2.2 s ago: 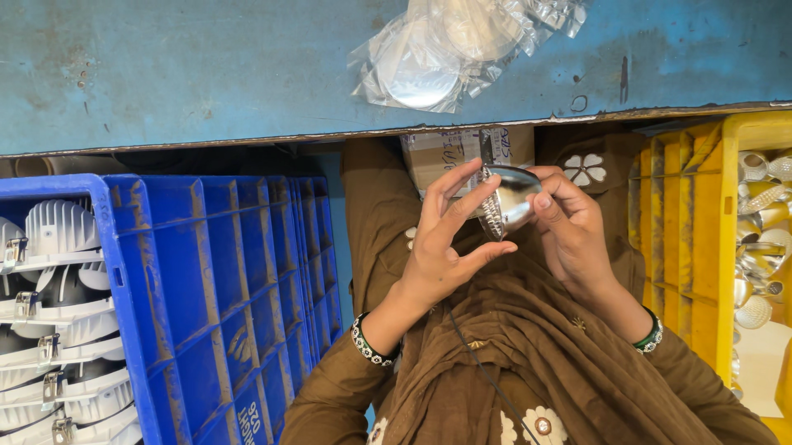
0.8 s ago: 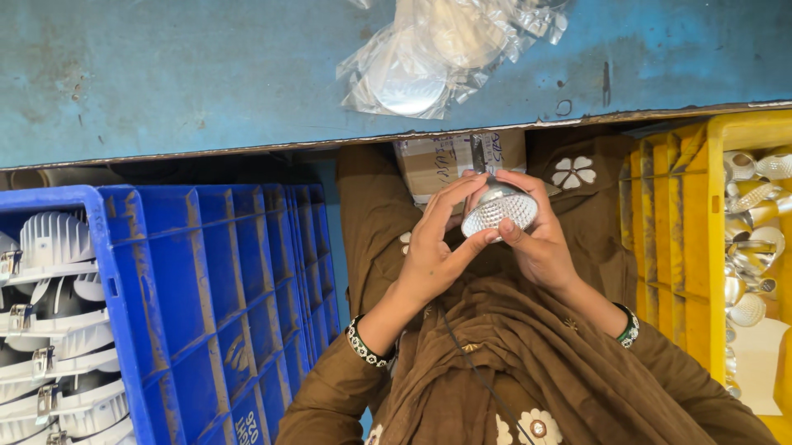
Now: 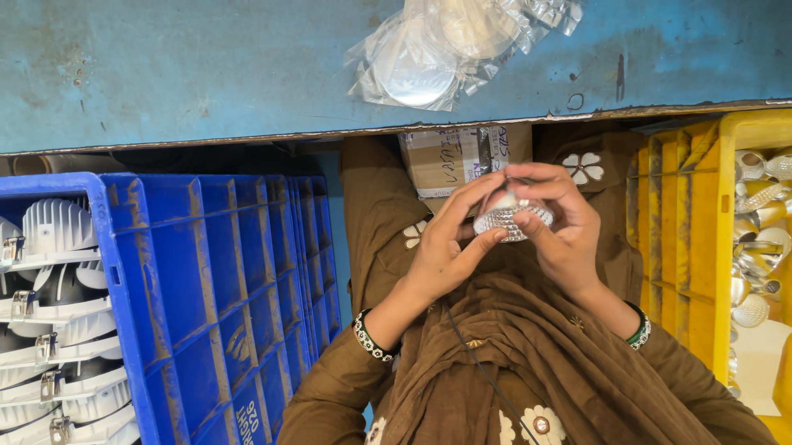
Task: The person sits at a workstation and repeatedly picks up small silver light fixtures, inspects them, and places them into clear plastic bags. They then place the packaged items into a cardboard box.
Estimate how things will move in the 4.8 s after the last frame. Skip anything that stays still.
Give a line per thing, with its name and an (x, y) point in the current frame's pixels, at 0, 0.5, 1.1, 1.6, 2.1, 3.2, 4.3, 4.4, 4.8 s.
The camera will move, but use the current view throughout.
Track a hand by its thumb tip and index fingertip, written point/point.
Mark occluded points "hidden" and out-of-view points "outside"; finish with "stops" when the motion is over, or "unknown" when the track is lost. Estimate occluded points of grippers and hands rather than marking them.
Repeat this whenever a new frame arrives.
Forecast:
silver faceted reflector cup: (511, 216) (486, 211) (492, 205) (509, 225) (512, 227) (770, 235) hidden hidden hidden
small cardboard box with printed tape: (460, 158) (460, 158) (460, 158) (460, 158) (460, 158) (526, 179) (505, 155) (501, 153) (491, 159)
left hand: (500, 234)/(495, 181) (465, 204)/(476, 174) (477, 211)/(480, 171) (502, 236)/(508, 200) (497, 231)/(511, 201) (522, 266)/(527, 218) (478, 202)/(502, 186) (475, 204)/(501, 185) (478, 201)/(507, 179)
right hand: (515, 216)/(520, 196) (487, 234)/(503, 180) (486, 241)/(525, 187) (508, 228)/(516, 210) (508, 227)/(519, 212) (775, 252)/(789, 236) (722, 242)/(735, 236) (729, 240)/(744, 230) (746, 239)/(761, 227)

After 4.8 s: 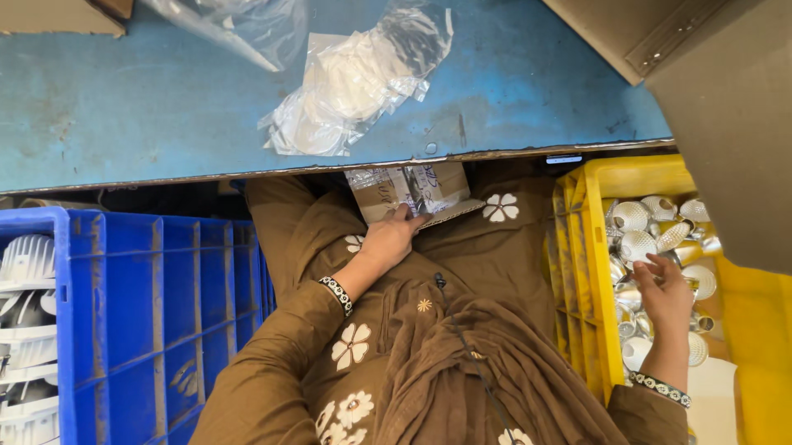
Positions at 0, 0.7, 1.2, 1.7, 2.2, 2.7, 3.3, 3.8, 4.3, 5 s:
small cardboard box with printed tape: (412, 195) (392, 192) (380, 199) (385, 199) (399, 190) (400, 191) (391, 192) stops
left hand: (408, 235)/(430, 216) (386, 244)/(412, 229) (386, 248)/(406, 234) (385, 229)/(388, 196) (403, 174)/(402, 135) (402, 176)/(398, 144) (400, 183)/(390, 147) (402, 184)/(394, 148) (406, 188)/(399, 151) (407, 190)/(402, 152)
right hand: (637, 267)/(648, 258) (460, 239)/(466, 213) (440, 245)/(434, 229) (448, 246)/(441, 232) (444, 244)/(440, 232) (439, 246)/(438, 233) stops

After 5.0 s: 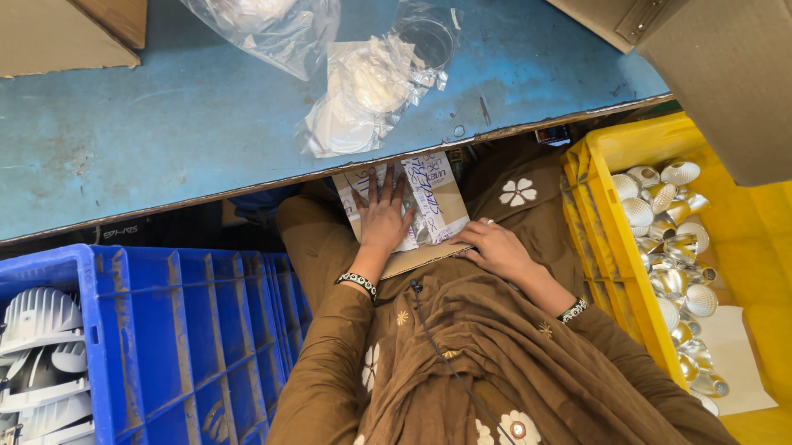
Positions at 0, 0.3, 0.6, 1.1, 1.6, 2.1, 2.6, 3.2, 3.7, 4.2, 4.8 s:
small cardboard box with printed tape: (403, 210) (404, 210) (403, 211) (402, 213) (402, 212) (402, 213) (395, 211) (385, 209) (387, 217) (387, 216) (381, 214)
left hand: (415, 210)/(402, 175) (415, 211)/(403, 176) (416, 217)/(398, 178) (411, 222)/(389, 184) (413, 223)/(392, 185) (413, 225)/(392, 187) (400, 211)/(379, 174) (397, 205)/(385, 175) (395, 214)/(390, 196) (384, 216)/(381, 195) (384, 217)/(373, 189)
right hand: (458, 255)/(455, 241) (458, 255)/(454, 241) (460, 258)/(454, 243) (462, 259)/(452, 244) (462, 260)/(453, 245) (454, 257)/(451, 243) (434, 252)/(431, 241) (426, 260)/(422, 241) (411, 232)/(408, 212) (405, 239)/(406, 217) (419, 203)/(417, 188)

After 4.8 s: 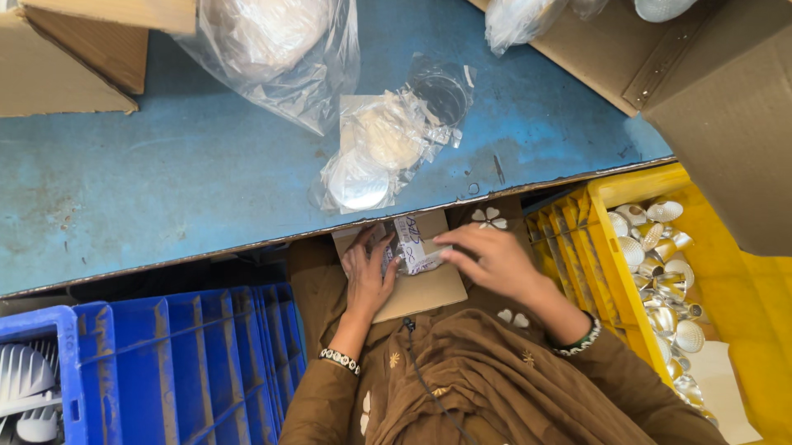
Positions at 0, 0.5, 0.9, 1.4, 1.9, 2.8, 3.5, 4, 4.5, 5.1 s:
small cardboard box with printed tape: (400, 263) (393, 273) (385, 270) (386, 272) (389, 276) (404, 274) (401, 272) stops
left hand: (398, 262)/(389, 235) (395, 279)/(382, 249) (389, 280)/(377, 252) (390, 280)/(376, 253) (398, 281)/(392, 261) (387, 278)/(358, 245) (362, 284)/(343, 254) (406, 280)/(396, 252) (393, 275)/(381, 253) (385, 276)/(382, 262)
right hand: (444, 259)/(441, 244) (435, 342)/(433, 335) (471, 354)/(468, 345) (491, 360)/(486, 348) (463, 353)/(455, 338) (417, 314)/(413, 270) (415, 304)/(411, 276) (423, 300)/(416, 279) (445, 293)/(442, 280) (442, 295)/(439, 283)

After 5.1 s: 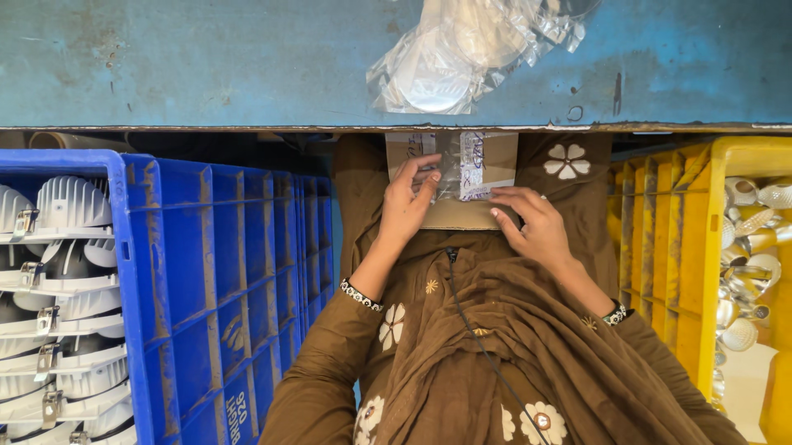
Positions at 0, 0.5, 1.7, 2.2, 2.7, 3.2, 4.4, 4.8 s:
bunch of small clear plastic bags: hidden hidden hidden outside outside (527, 13) outside outside
left hand: (436, 174)/(437, 157) (450, 181)/(454, 160) outside outside outside (505, 24)/outside outside outside
right hand: (495, 212)/(495, 198) (481, 213)/(479, 200) (640, 29)/(638, 36) (613, 28)/(606, 38) (631, 16)/(625, 25) (561, 55)/(557, 42) outside outside

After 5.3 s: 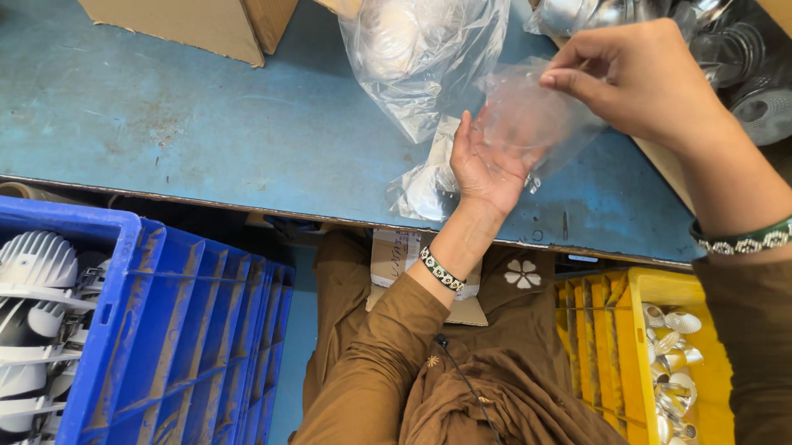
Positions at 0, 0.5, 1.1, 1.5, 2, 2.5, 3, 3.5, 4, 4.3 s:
bunch of small clear plastic bags: (532, 115) (532, 123) (549, 103) (545, 114) (545, 118) (542, 118) (529, 115) (553, 120) (518, 155) (533, 130)
left hand: (465, 113)/(495, 97) (465, 116)/(488, 104) (465, 119)/(496, 105) (474, 118)/(501, 106) (490, 116)/(512, 107) (485, 115)/(512, 107) (489, 126)/(535, 119) (475, 129)/(516, 108) (479, 128)/(534, 116) (479, 128)/(528, 115)
right hand: (553, 66)/(561, 61) (554, 69)/(561, 65) (599, 54)/(591, 64) (581, 76)/(569, 75) (578, 85)/(577, 79) (616, 89)/(594, 106) (553, 111)/(541, 109) (599, 97)/(592, 99) (528, 133)/(523, 134) (558, 111)/(546, 111)

